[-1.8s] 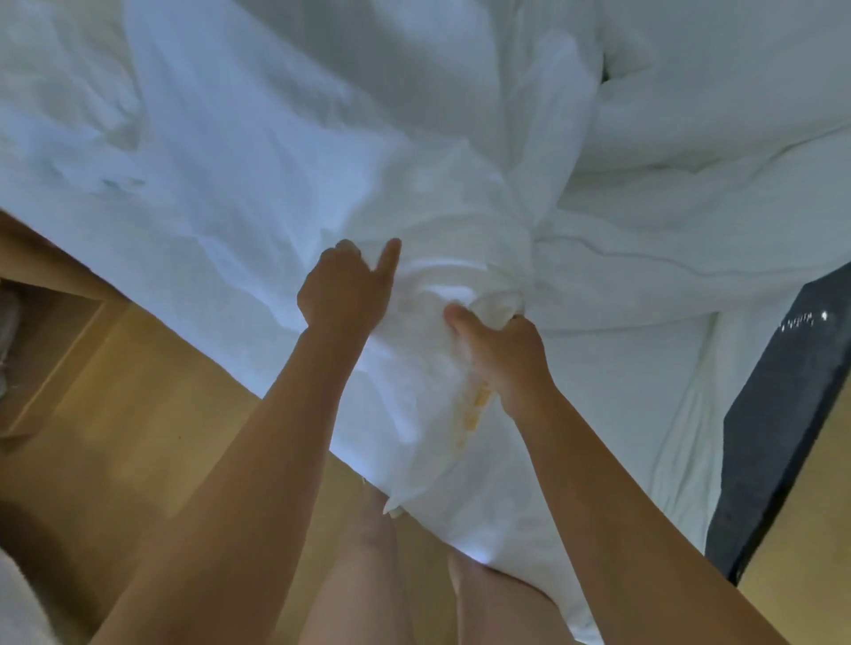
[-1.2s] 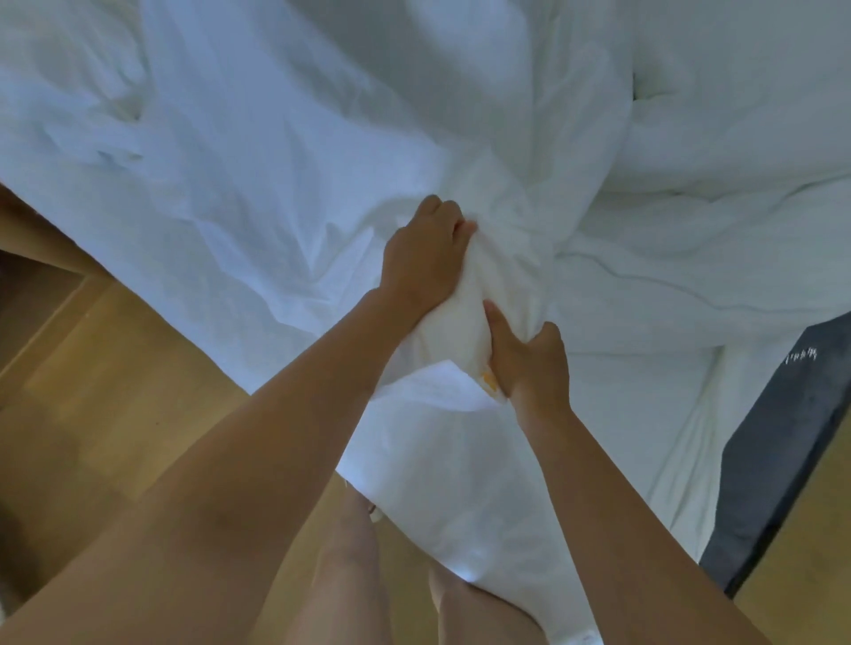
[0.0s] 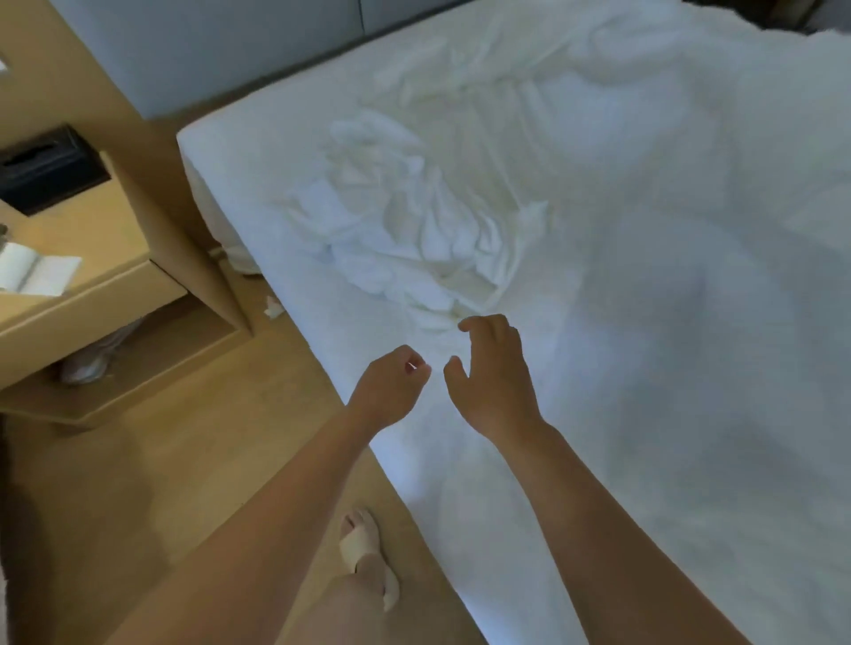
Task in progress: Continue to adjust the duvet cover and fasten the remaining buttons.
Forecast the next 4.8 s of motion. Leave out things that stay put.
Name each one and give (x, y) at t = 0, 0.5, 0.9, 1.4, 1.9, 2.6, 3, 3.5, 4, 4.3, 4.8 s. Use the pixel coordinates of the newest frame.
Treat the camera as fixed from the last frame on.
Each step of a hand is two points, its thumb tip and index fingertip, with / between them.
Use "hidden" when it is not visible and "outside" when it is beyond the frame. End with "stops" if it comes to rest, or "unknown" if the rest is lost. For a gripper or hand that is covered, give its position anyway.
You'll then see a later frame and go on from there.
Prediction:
white duvet cover: (625, 266) (625, 266) (427, 164) (445, 200) (285, 75) (281, 105) (313, 132) (326, 134) (303, 140) (290, 141) (295, 142)
left hand: (425, 362)/(422, 368) (305, 213)/(306, 218) (328, 183)/(309, 189) (350, 168)/(350, 192) (166, 86)/(163, 81) (197, 106)/(188, 108) (212, 95)/(210, 116) (234, 97)/(221, 99) (182, 123)/(164, 147) (184, 145)/(183, 149) (187, 139)/(188, 172)
right hand: (453, 351)/(459, 320) (330, 192)/(345, 180) (335, 214)/(357, 179) (347, 188)/(355, 191) (158, 88)/(159, 95) (175, 104)/(189, 116) (231, 118)/(268, 123) (263, 92)/(256, 96) (267, 102)/(280, 109) (180, 114)/(188, 112) (197, 125)/(206, 130)

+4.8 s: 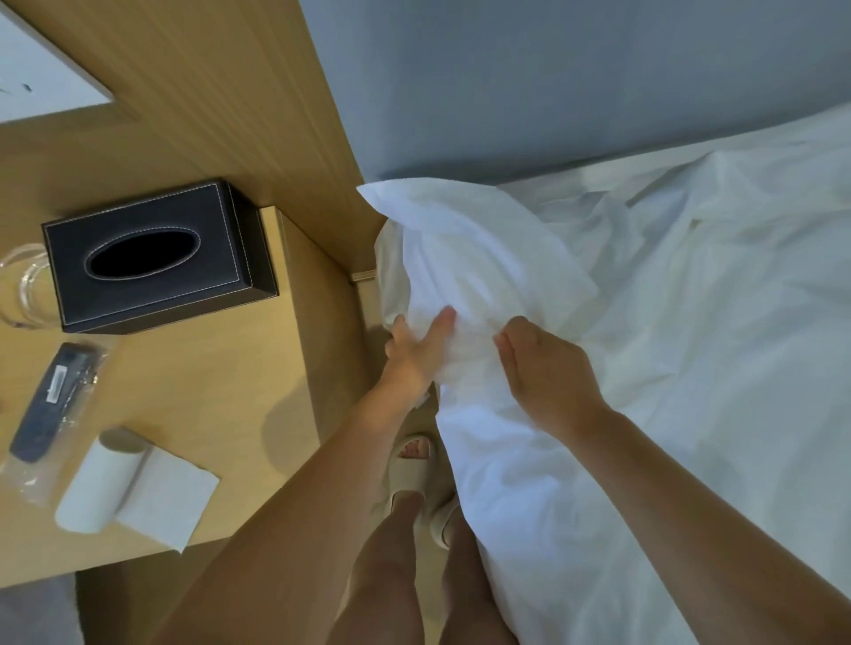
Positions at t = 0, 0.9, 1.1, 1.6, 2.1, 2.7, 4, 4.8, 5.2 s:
white duvet cover: (652, 372) (664, 382) (645, 376) (647, 359) (642, 361) (705, 396) outside (831, 497) outside
left hand: (451, 304)/(412, 315) (451, 388)/(457, 416) (416, 390)/(416, 384) (491, 225)/(470, 247) (447, 276)/(420, 287) (589, 269)/(547, 258) (772, 389)/(764, 407) (729, 323)/(670, 268) (785, 319)/(781, 306)
right hand: (502, 335)/(516, 352) (515, 351)/(548, 380) (503, 347)/(533, 368) (503, 345)/(535, 368) (460, 343)/(492, 360) (602, 298)/(609, 301) (745, 448)/(706, 439) (796, 418)/outside (848, 312)/(818, 343)

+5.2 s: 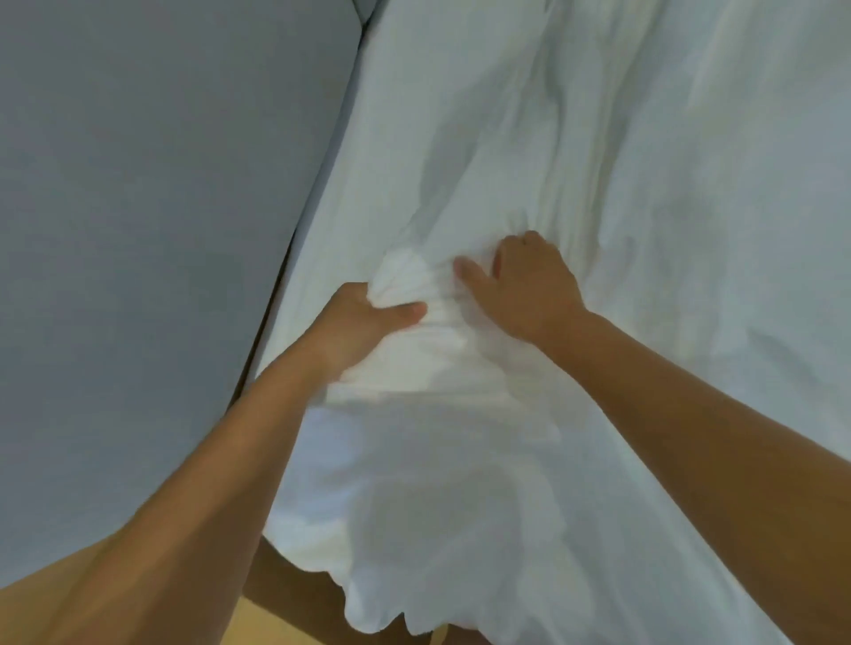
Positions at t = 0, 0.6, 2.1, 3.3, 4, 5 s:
white duvet cover: (598, 319) (474, 308) (605, 358) (826, 389) outside (626, 106)
left hand: (431, 307)/(421, 299) (300, 325)/(278, 328) (592, 442)/(547, 381) outside outside (498, 52)/(457, 96)
right hand: (455, 255)/(489, 265) (330, 323)/(347, 302) (640, 407)/(678, 438) outside outside (492, 44)/(537, 64)

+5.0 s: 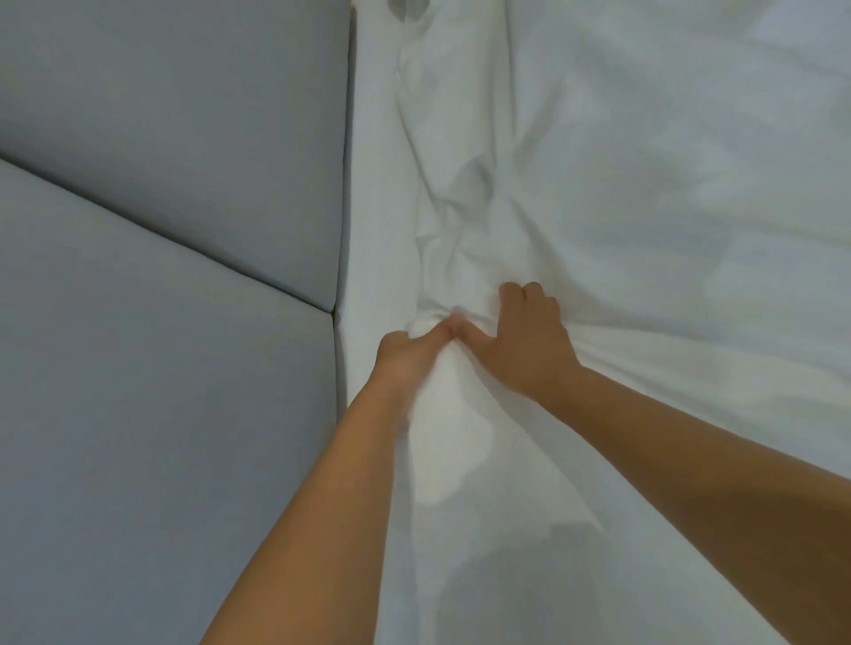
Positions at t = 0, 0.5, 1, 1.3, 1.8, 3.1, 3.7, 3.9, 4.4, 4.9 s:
white duvet cover: (612, 306) (523, 290) (538, 323) (542, 322) (585, 322) (794, 350) outside outside outside outside
left hand: (460, 311)/(437, 346) (313, 343)/(296, 307) (395, 385)/(352, 353) (369, 364)/(347, 345) (439, 352)/(406, 315) outside outside outside outside unknown
right hand: (452, 312)/(500, 295) (350, 275)/(375, 302) (414, 378)/(414, 374) (415, 338)/(427, 351) (533, 336)/(551, 303) outside outside outside outside outside

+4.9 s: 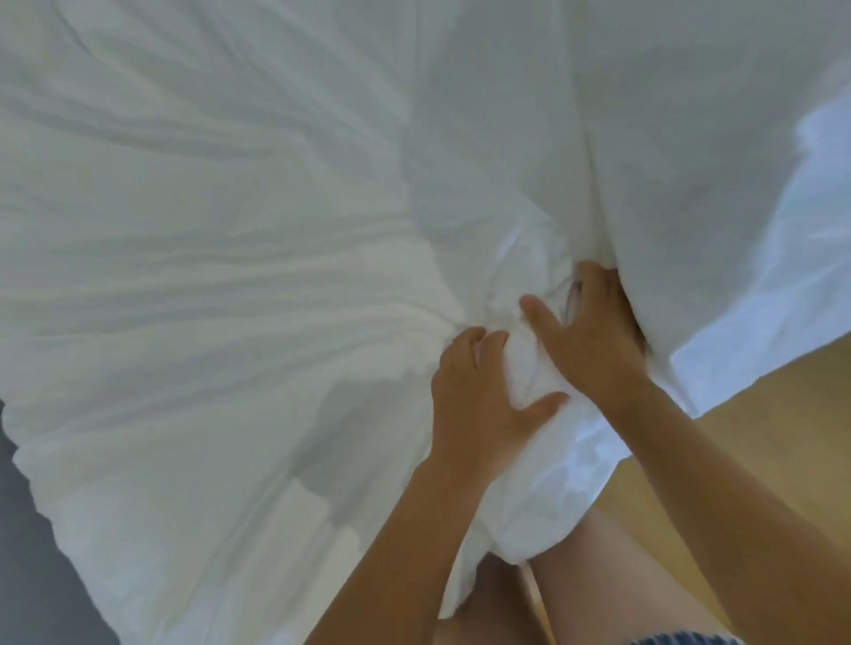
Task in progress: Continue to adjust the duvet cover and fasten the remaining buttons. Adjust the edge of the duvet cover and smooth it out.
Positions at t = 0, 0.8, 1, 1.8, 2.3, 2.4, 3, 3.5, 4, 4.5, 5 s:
white duvet cover: (386, 253) (317, 181) stops
left hand: (563, 389)/(504, 335) (731, 495)/(749, 512) outside outside unknown
right hand: (529, 294)/(573, 284) (839, 352)/outside outside unknown

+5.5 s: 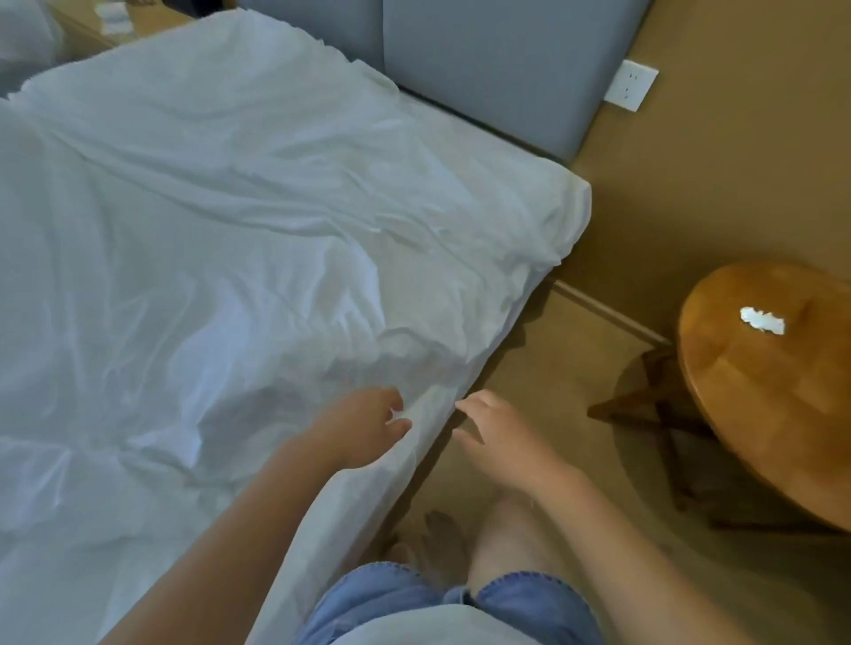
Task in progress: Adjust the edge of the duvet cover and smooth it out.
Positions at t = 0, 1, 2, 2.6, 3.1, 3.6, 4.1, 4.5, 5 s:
white duvet cover: (253, 253) (253, 253) (334, 286) (337, 275) (330, 287) (383, 232) (405, 226) (374, 238) (301, 191)
left hand: (409, 416)/(400, 405) (460, 211)/(457, 206) (431, 195)/(420, 204) (411, 158)/(415, 166) (390, 156)/(393, 164) (487, 154)/(461, 155) (524, 136)/(488, 144) (466, 141)/(452, 141) (422, 111)/(428, 124)
right hand: (455, 424)/(453, 408) (476, 194)/(480, 175) (455, 174)/(461, 170) (473, 171)/(474, 165) (455, 180)/(461, 179) (527, 131)/(538, 131) (548, 135)/(559, 140) (491, 142)/(488, 126) (450, 129)/(450, 118)

